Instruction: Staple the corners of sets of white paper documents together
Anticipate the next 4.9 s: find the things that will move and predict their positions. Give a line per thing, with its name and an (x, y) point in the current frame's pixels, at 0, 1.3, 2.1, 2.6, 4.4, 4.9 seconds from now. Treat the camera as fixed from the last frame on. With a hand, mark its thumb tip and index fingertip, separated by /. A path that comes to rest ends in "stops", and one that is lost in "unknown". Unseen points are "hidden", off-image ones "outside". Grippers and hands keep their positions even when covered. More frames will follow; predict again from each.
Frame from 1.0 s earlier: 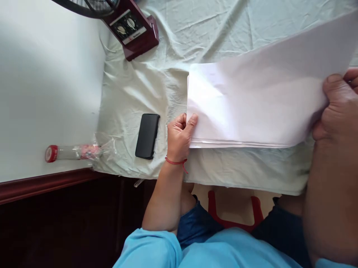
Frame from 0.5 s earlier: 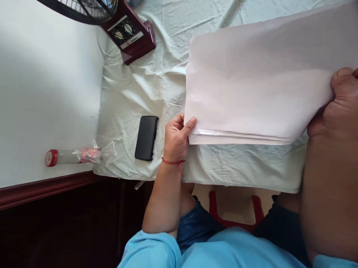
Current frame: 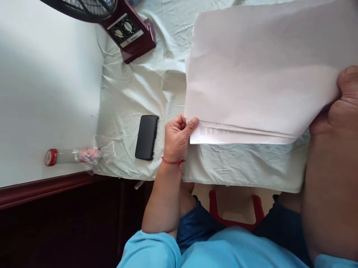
stack of white paper sheets: (263, 73) (259, 75) (244, 87) (228, 99) (247, 102) (239, 108)
left hand: (201, 117)/(191, 127) (193, 113)/(186, 127) (179, 111)/(183, 117) (165, 129)/(164, 121) (181, 140)/(179, 130) (179, 126)/(182, 119)

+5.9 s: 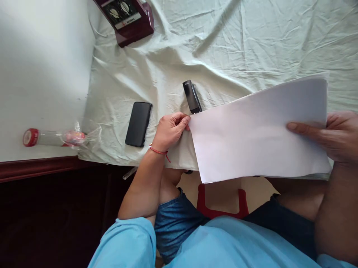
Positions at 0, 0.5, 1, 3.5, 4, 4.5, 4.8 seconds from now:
stack of white paper sheets: (262, 134) (260, 134) (263, 139) (258, 102) (252, 107) (240, 98) (240, 94)
left hand: (191, 118)/(189, 127) (199, 122)/(191, 123) (193, 116)/(190, 117) (162, 90)/(187, 101) (198, 96)/(187, 118) (184, 104)/(175, 123) (191, 110)/(179, 122)
right hand: (285, 134)/(291, 134) (294, 126)/(292, 121) (294, 123)/(291, 118) (314, 97)/(316, 87) (295, 106)/(297, 97) (292, 88)/(296, 85) (291, 87)/(294, 83)

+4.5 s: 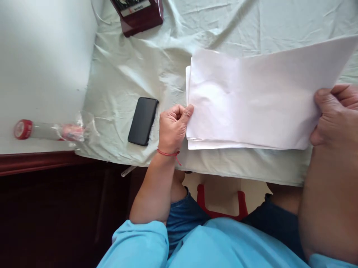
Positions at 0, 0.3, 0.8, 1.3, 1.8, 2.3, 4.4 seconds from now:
stack of white paper sheets: (257, 100) (258, 97) (253, 108) (260, 94) (268, 85) (271, 82) (254, 86)
left hand: (199, 103)/(184, 123) (206, 111)/(188, 122) (198, 104)/(186, 120) (197, 104)/(183, 123) (205, 111)/(189, 124) (205, 114)/(195, 125) (188, 119)/(185, 106)
right hand: (313, 94)/(316, 90) (311, 93)/(314, 89) (295, 101)/(291, 98) (306, 89)/(309, 84) (313, 87)/(321, 82) (315, 82)/(320, 81) unknown

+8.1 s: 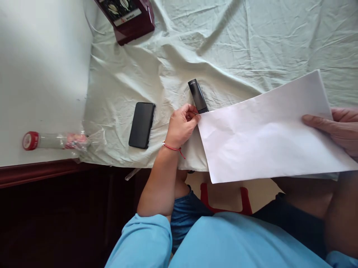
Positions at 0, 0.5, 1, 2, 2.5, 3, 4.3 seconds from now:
stack of white paper sheets: (268, 136) (273, 130) (276, 131) (266, 136) hidden hidden (249, 105)
left hand: (200, 117)/(198, 114) (199, 114)/(203, 97) (196, 116)/(210, 103) (151, 126)/(131, 112) (150, 126)/(128, 113) (148, 122)/(129, 107) (192, 120)/(186, 125)
right hand: (299, 123)/(305, 122) (298, 118)/(304, 121) (298, 119)/(304, 121) (289, 123)/(296, 126) unknown

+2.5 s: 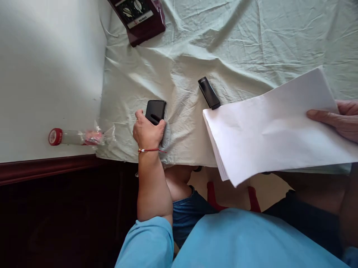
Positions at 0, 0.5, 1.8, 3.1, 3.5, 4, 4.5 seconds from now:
stack of white paper sheets: hidden hidden (263, 99) (260, 94) (255, 94) (252, 71) (266, 105)
left hand: (162, 123)/(142, 111) (160, 119)/(143, 105) (206, 114)/(199, 121) (203, 112)/(192, 126) (197, 107)/(196, 106) (196, 111)/(190, 104) unknown

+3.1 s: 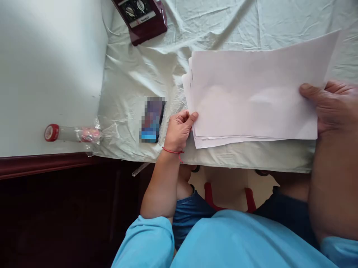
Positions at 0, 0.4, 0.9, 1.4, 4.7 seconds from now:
stack of white paper sheets: (257, 95) (253, 95) (249, 73) (263, 107) (271, 126)
left hand: (201, 111)/(191, 125) (195, 106)/(195, 106) (194, 110)/(189, 103) unknown
right hand: (295, 88)/(301, 83) (289, 95)/(291, 86) (302, 97)/(312, 80) (297, 105)/(316, 81) (302, 110)/(301, 105)

